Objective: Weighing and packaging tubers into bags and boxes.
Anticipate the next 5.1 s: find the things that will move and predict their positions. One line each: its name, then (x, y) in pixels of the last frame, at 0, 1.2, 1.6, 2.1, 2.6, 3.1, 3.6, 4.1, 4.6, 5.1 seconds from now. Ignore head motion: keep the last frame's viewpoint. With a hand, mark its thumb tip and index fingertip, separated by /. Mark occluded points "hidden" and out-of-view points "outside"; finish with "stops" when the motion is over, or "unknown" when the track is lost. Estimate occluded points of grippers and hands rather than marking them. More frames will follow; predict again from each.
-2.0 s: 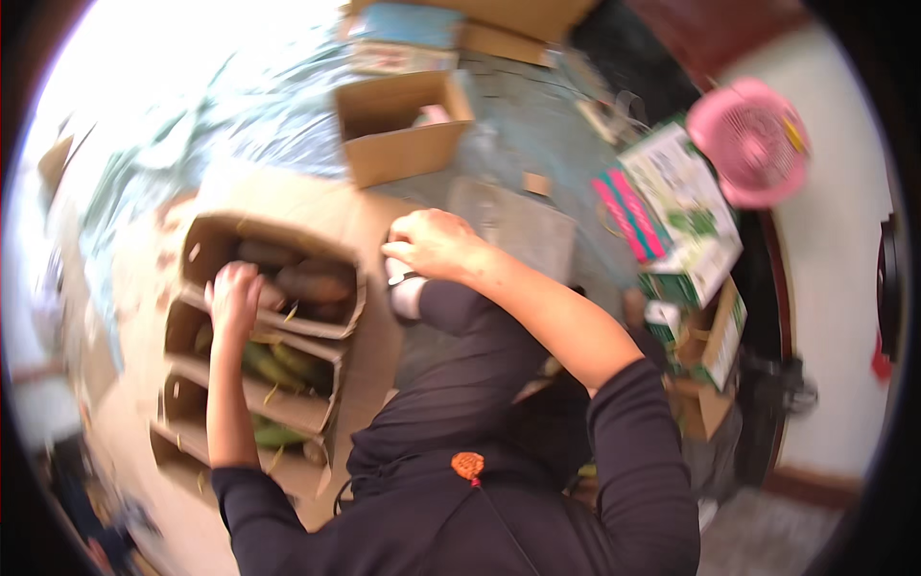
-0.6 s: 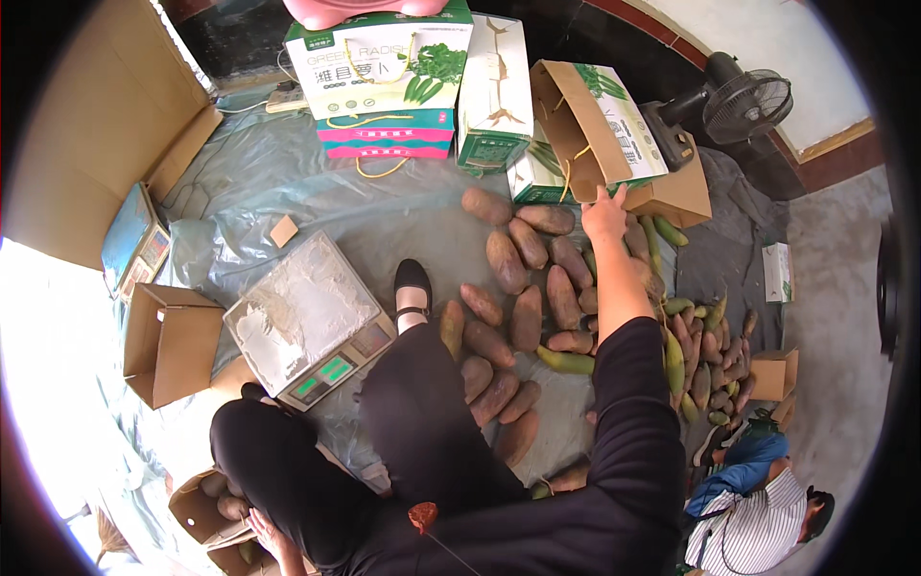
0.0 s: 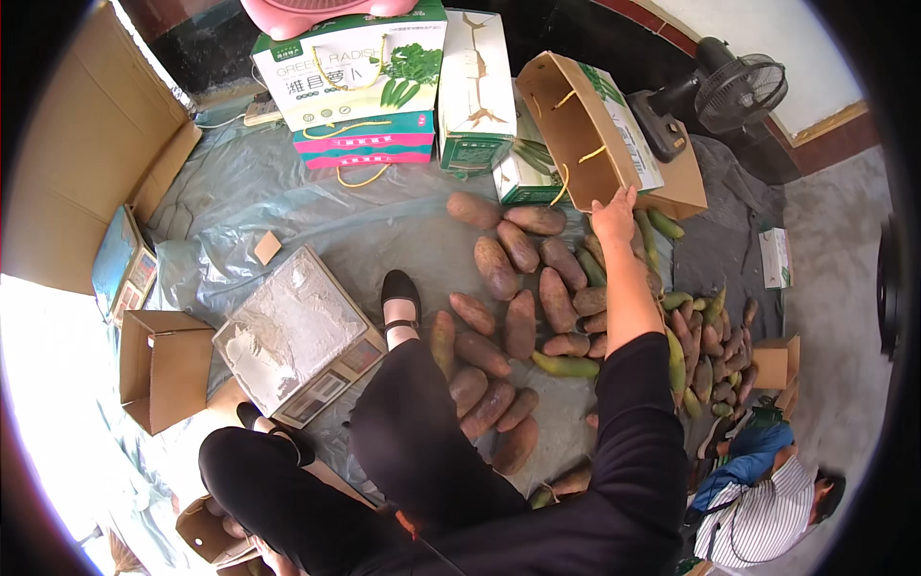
cardboard gift box with yellow rope handles: (587, 132) (616, 231) (342, 221) (242, 350) (261, 350) (259, 357) (256, 353) (264, 347) stops
left hand: (286, 528)/(263, 520) (187, 497)/(158, 481) (235, 424)/(193, 382) (228, 415)/(221, 394) (248, 429)/(240, 410) (262, 449)/(254, 439) (245, 427)/(235, 412) (242, 423)/(225, 392) (244, 433)/(221, 400) (239, 440)/(212, 407)
right hand: (597, 205)/(623, 190) (766, 243)/(760, 220) (536, 132)/(500, 80) (458, 252)/(446, 222) (469, 338)/(468, 311) (347, 336)/(351, 320) (489, 334)/(487, 313) (543, 439)/(543, 431) (521, 474)/(528, 468) (509, 436)/(533, 431)

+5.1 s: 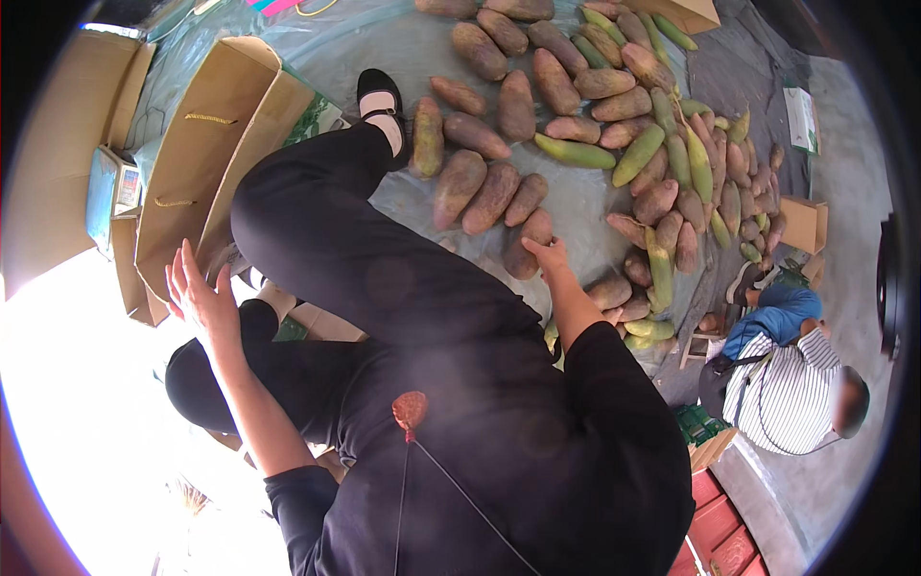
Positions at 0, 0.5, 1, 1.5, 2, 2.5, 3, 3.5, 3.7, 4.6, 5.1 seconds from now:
cardboard gift box with yellow rope handles: (223, 161) (223, 161) (221, 165) (211, 178) (220, 177) (227, 161) (231, 160) (233, 157) (229, 159) (225, 166) (221, 160)
large brown tuber: (528, 243) (530, 243) (470, 56) (189, 161) (245, 131) stops
dark purplish tuber: (476, 137) (476, 137) (476, 137) (476, 137) (476, 137) (476, 137) (476, 137) (476, 137) (462, 128) outside (194, 219)
left hand: (217, 273)/(182, 243) (215, 262)/(183, 234) (226, 253)/(204, 231) (222, 253)/(216, 245) (223, 254)/(216, 244) (218, 254)/(209, 245) (215, 255)/(206, 246) (214, 262)/(206, 253) (216, 263)/(208, 254) (228, 256)/(223, 249) (226, 257)/(220, 248)
right hand: (524, 239)/(551, 237) (529, 241)/(551, 235) (498, 73)/(510, 16) (240, 154)/(199, 130) (217, 143)/(196, 122) (538, 153)/(543, 142) (549, 211)/(558, 210) (488, 142)/(499, 122) (469, 145)/(478, 117) (381, 6)/outside (219, 222)/(189, 197)

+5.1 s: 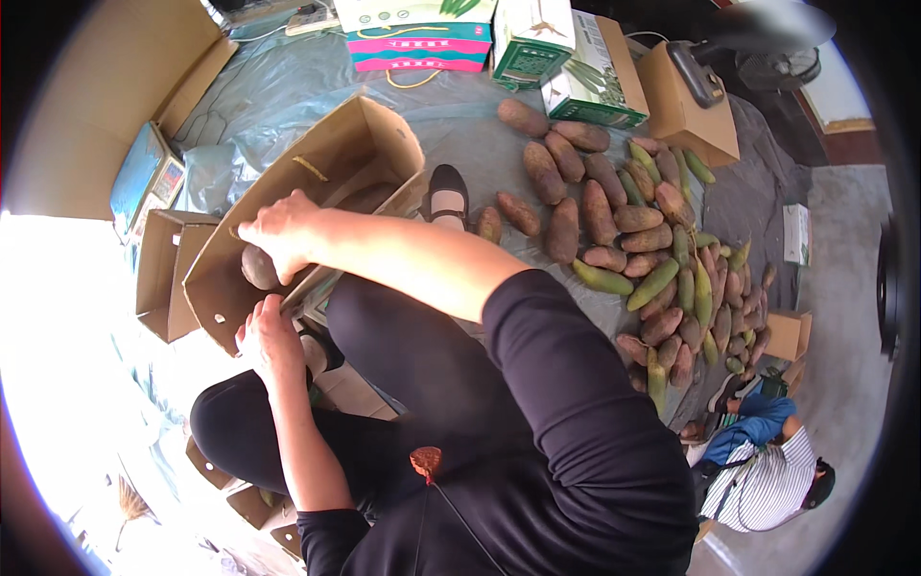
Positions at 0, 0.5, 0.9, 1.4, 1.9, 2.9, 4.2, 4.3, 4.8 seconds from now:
dark purplish tuber: (262, 265) hidden hidden hidden hidden hidden (325, 250) stops
large tapered brown tuber: (503, 295) (503, 295) (503, 295) (503, 295) (503, 295) (543, 230) (461, 114) (461, 114) (430, 112)
right hand: (289, 278)/(261, 239) (482, 164)/(486, 142) (509, 257)/(516, 251) (498, 237)/(516, 227) (530, 315)/(533, 314) (548, 278)/(548, 267) (475, 193)/(476, 166) (470, 181)/(466, 156) (433, 158)/(430, 149)

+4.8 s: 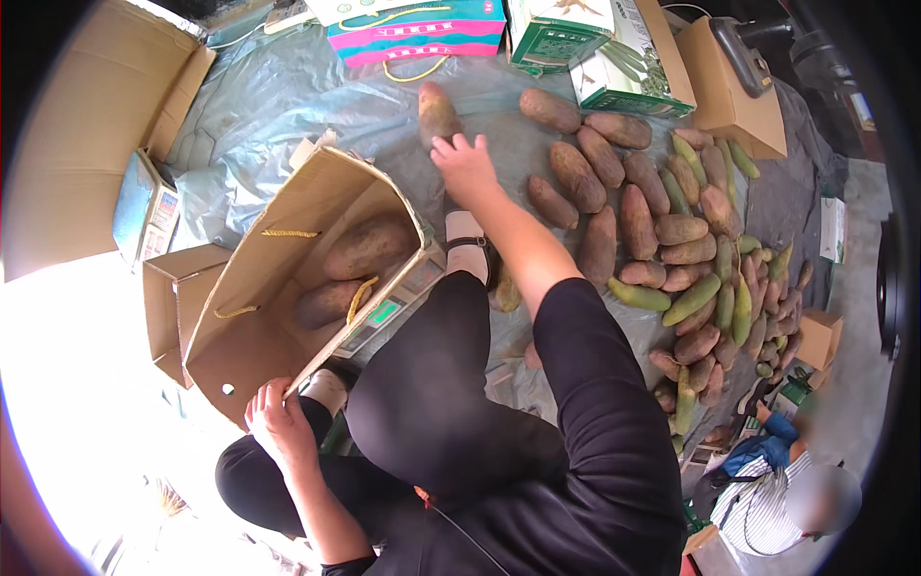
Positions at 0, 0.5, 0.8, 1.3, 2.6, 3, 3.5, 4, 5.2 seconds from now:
large tapered brown tuber: (437, 115) (493, 101) (494, 97) (489, 93) (495, 124) stops
long reddish tuber: (532, 354) (532, 354) (532, 354) (532, 354) (532, 354) (557, 334) (550, 281) (547, 274) (528, 185)
right hand: (448, 166)/(443, 154) (502, 155)/(505, 137) (508, 145)/(529, 114) (496, 127)/(521, 96) (573, 333)/(579, 329) (534, 338)/(543, 337) (556, 288)/(560, 290) (529, 289)/(555, 277) (519, 207)/(539, 205)

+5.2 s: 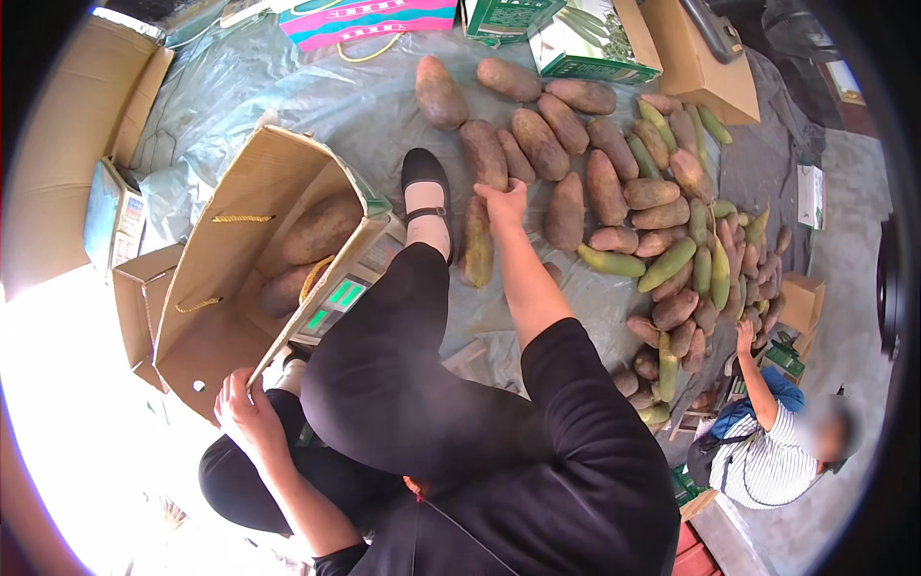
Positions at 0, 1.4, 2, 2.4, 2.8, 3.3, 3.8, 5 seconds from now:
cardboard gift box with yellow rope handles: (271, 266) (269, 263) (255, 263) (257, 266) (241, 304) (246, 273) (248, 265) (252, 264)
long reddish tuber: (485, 156) (488, 125) stops
small brown tuber: (551, 274) (551, 274) (540, 290) (508, 256) (162, 359) hidden hidden hidden
long green tuber: (612, 262) (612, 262) (612, 262) (612, 262) (612, 262) (612, 262) (612, 262) (604, 302)
left hand: (254, 382)/(250, 378) (248, 375)/(243, 367) (250, 377)/(243, 367) (259, 372)/(256, 362) (257, 378)/(260, 364) (249, 373)/(251, 358) (248, 362)/(240, 350) (244, 376)/(236, 366)
right hand: (478, 180)/(499, 177) (570, 238)/(579, 229) (545, 275)/(546, 265) (556, 231)/(552, 136) (236, 317)/(179, 231) (209, 329)/(181, 295) (563, 316)/(564, 305) (571, 302)/(569, 296)

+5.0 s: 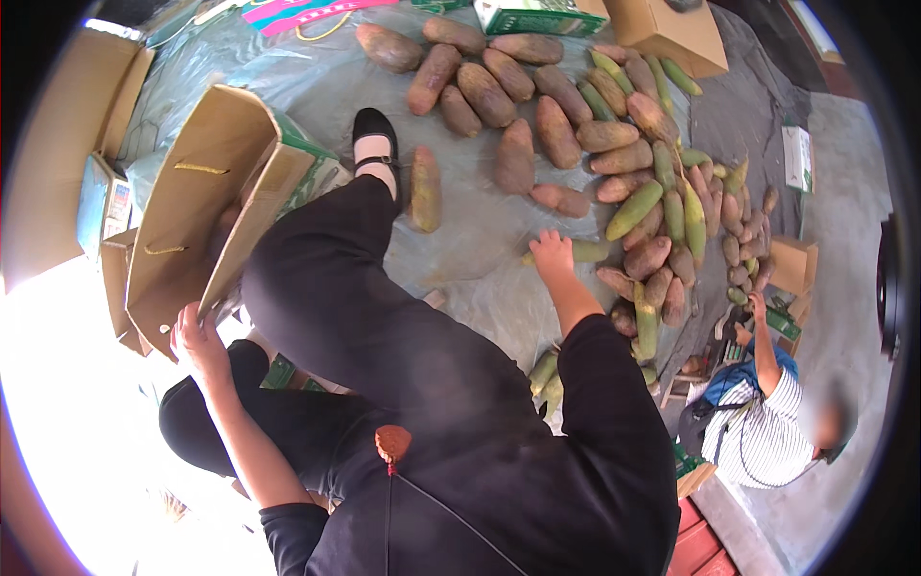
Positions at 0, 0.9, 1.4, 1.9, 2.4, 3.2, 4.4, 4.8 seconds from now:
cardboard gift box with yellow rope handles: (216, 213) (209, 221) (202, 228) (211, 212) (219, 213) (215, 217) (211, 215) (212, 206)
long green tuber: (573, 252) (503, 106) (187, 211) (220, 243) (220, 243) (220, 243) (220, 243) hidden
small pinkish tuber: (560, 200) (560, 200) (560, 200) (560, 200) (554, 194) (549, 217) (253, 154) hidden
left hand: (206, 317)/(199, 308) (227, 308)/(219, 300) (222, 305)/(212, 297) (222, 301)/(209, 294) (222, 307)/(208, 304) (233, 301)/(217, 301) (227, 299)/(206, 290) (215, 295)/(195, 285)
right hand: (538, 252)/(537, 247) (561, 114)/(584, 89) (178, 185)/(182, 138) (517, 188)/(524, 176) (558, 208)/(558, 179) (541, 217)/(555, 193) (437, 203)/(434, 181) (574, 346)/(577, 338)

